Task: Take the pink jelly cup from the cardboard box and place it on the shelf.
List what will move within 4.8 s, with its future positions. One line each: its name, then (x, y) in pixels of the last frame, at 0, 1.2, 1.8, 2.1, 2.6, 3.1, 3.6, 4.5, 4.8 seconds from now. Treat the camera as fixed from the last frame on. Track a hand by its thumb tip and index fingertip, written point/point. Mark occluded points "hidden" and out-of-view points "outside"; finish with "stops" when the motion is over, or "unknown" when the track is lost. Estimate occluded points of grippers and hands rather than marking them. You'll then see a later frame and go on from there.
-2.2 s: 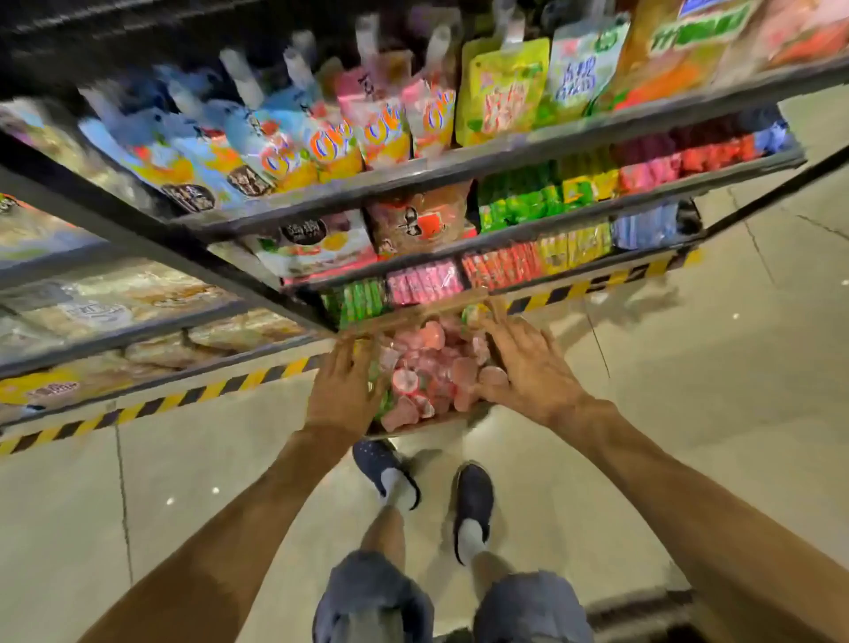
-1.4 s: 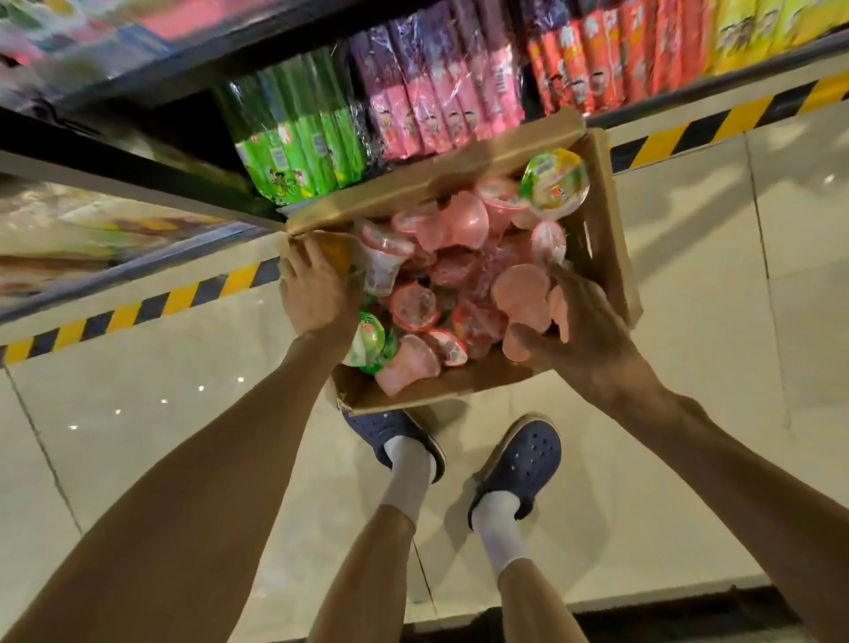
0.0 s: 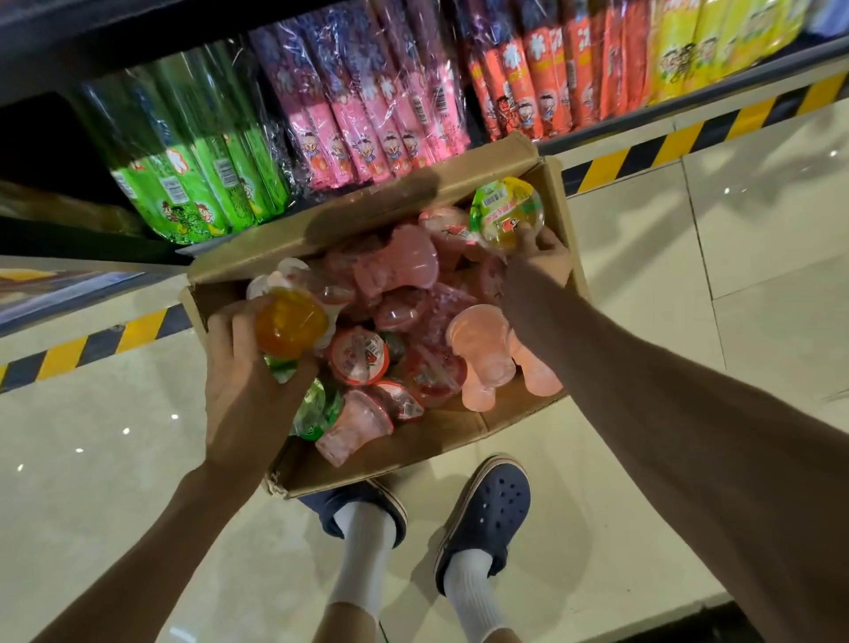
orange jelly cup: (289, 322) (297, 313) (320, 299) hidden hidden hidden hidden hidden hidden
yellow jelly cup: (507, 215) (464, 266) (560, 279) hidden hidden hidden hidden hidden hidden
left hand: (314, 358)/(269, 303) (331, 336)/(283, 289) (359, 350)/(298, 242) unknown
right hand: (525, 227)/(521, 224) (438, 294)/(459, 232) (513, 322)/(527, 213) unknown

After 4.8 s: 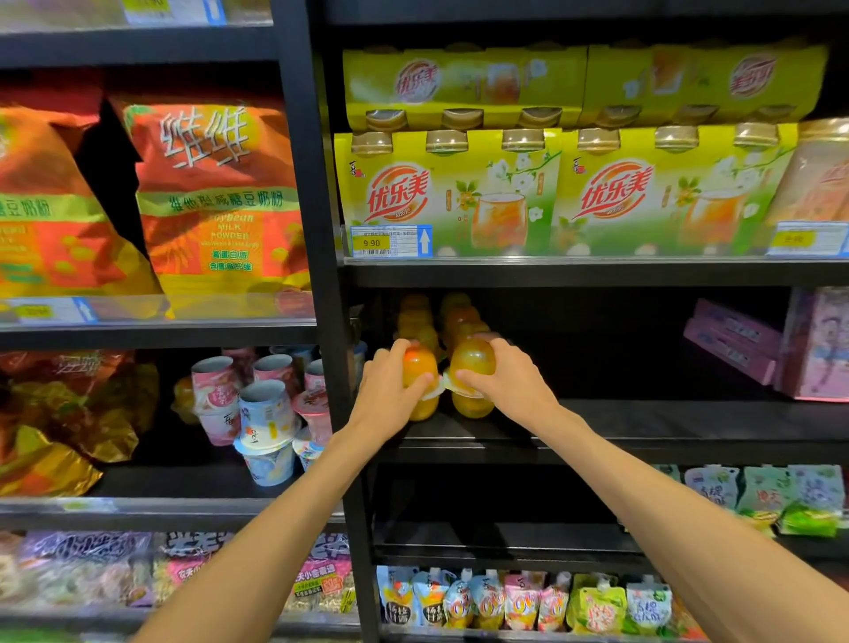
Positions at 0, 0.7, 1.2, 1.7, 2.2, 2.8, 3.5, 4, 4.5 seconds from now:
left hand: (430, 375)/(415, 347) (438, 386)/(420, 341) (469, 476)/(454, 414) outside/(484, 581) outside outside outside outside outside
right hand: (456, 375)/(483, 348) (461, 395)/(486, 345) (502, 489)/(516, 402) outside/(545, 569) outside outside outside outside outside

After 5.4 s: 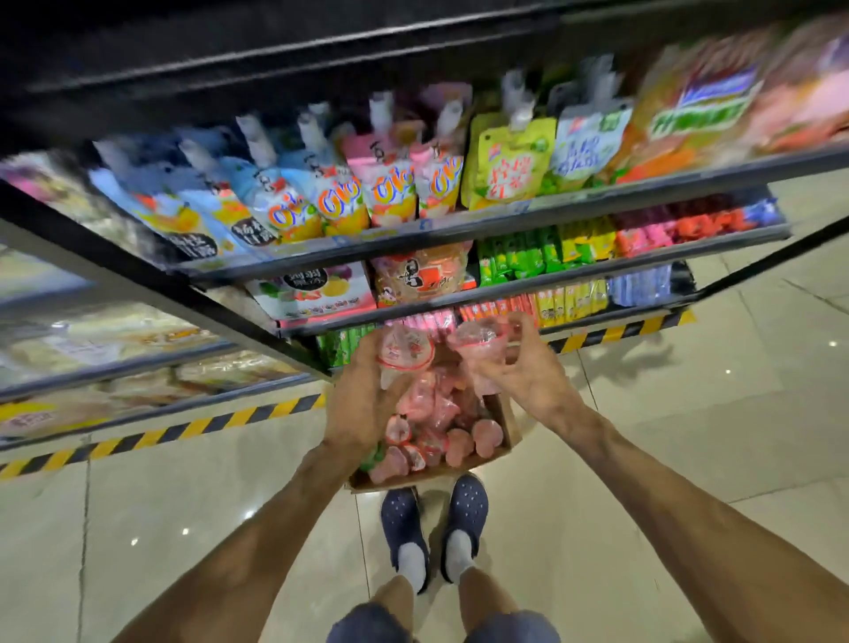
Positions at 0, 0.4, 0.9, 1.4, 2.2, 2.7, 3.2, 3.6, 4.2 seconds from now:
pale pink jelly cup: (403, 354) (374, 260) hidden hidden hidden hidden hidden hidden hidden
pink jelly cup: (480, 347) (535, 245) hidden hidden hidden hidden hidden hidden hidden
left hand: (419, 365)/(390, 327) (409, 283)/(366, 201) unknown
right hand: (471, 367)/(496, 323) (514, 280)/(566, 207) unknown

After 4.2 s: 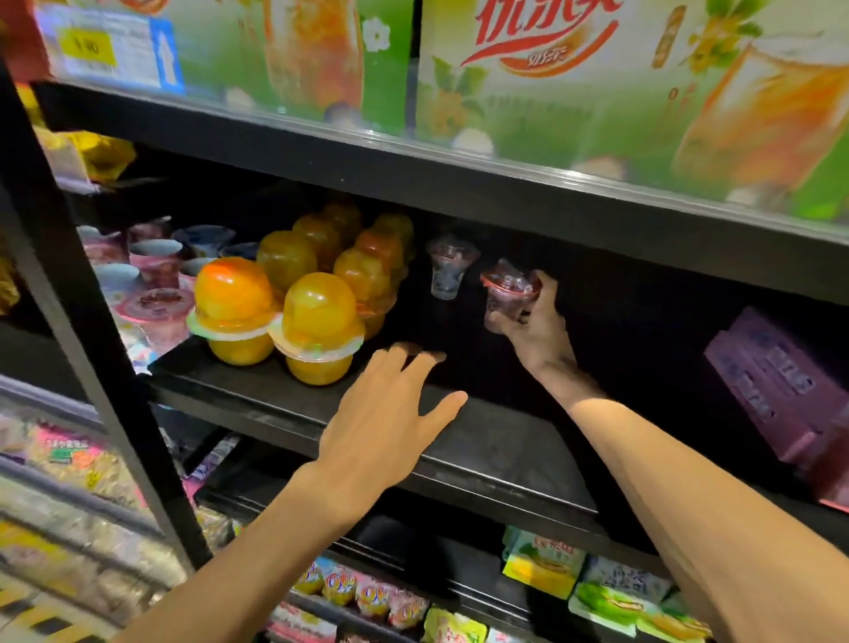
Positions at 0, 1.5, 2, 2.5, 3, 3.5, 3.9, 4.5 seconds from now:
left hand: (457, 389)/(437, 350) (435, 429)/(429, 384) outside/(383, 572) outside outside outside outside outside
right hand: (491, 317)/(534, 274) (489, 449)/(557, 375) outside/(506, 592) outside outside outside outside outside

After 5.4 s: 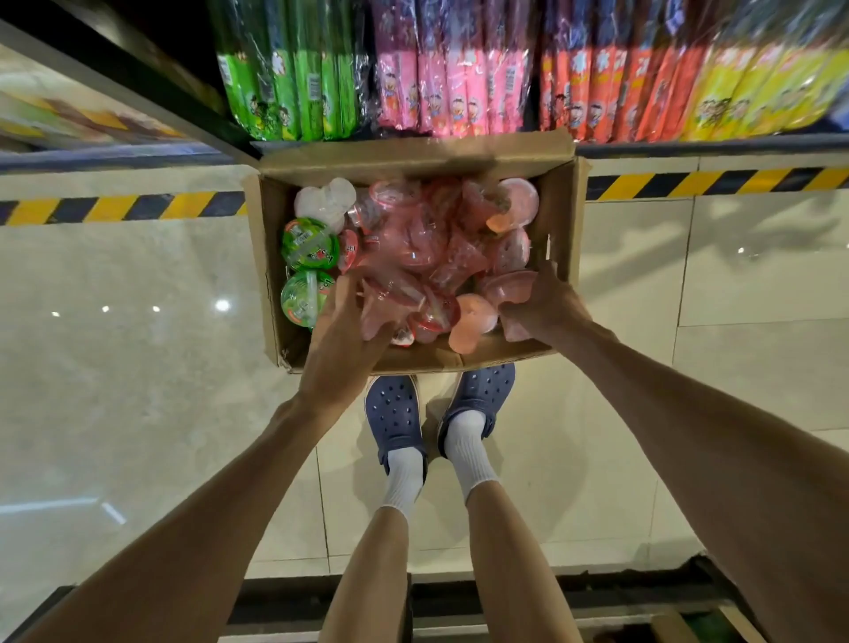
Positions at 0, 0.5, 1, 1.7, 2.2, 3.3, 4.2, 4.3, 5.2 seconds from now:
pink jelly cup: (389, 298) (379, 181) hidden hidden hidden hidden hidden hidden hidden
pink jelly cup: (511, 294) (579, 213) hidden hidden hidden hidden hidden hidden hidden
left hand: (402, 318)/(373, 269) (420, 213)/(334, 102) unknown
right hand: (501, 307)/(528, 272) (584, 239)/(658, 141) unknown

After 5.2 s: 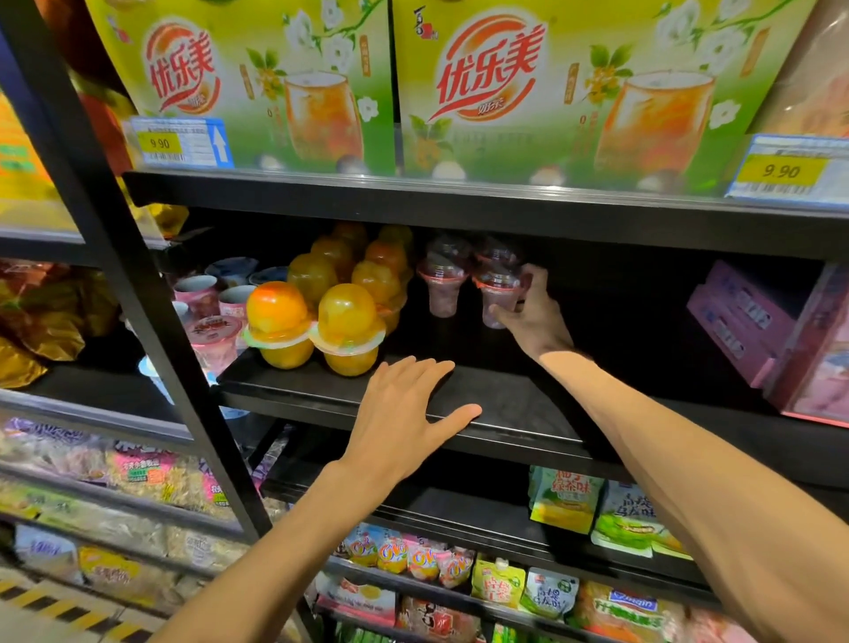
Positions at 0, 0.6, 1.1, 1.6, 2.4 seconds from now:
left hand: (473, 405)/(446, 364) (471, 403)/(446, 363) (466, 415)/(448, 369) (427, 574)/(430, 490) outside
right hand: (490, 310)/(522, 270) (485, 315)/(532, 262) (502, 399)/(539, 328) (483, 586)/(529, 477) outside

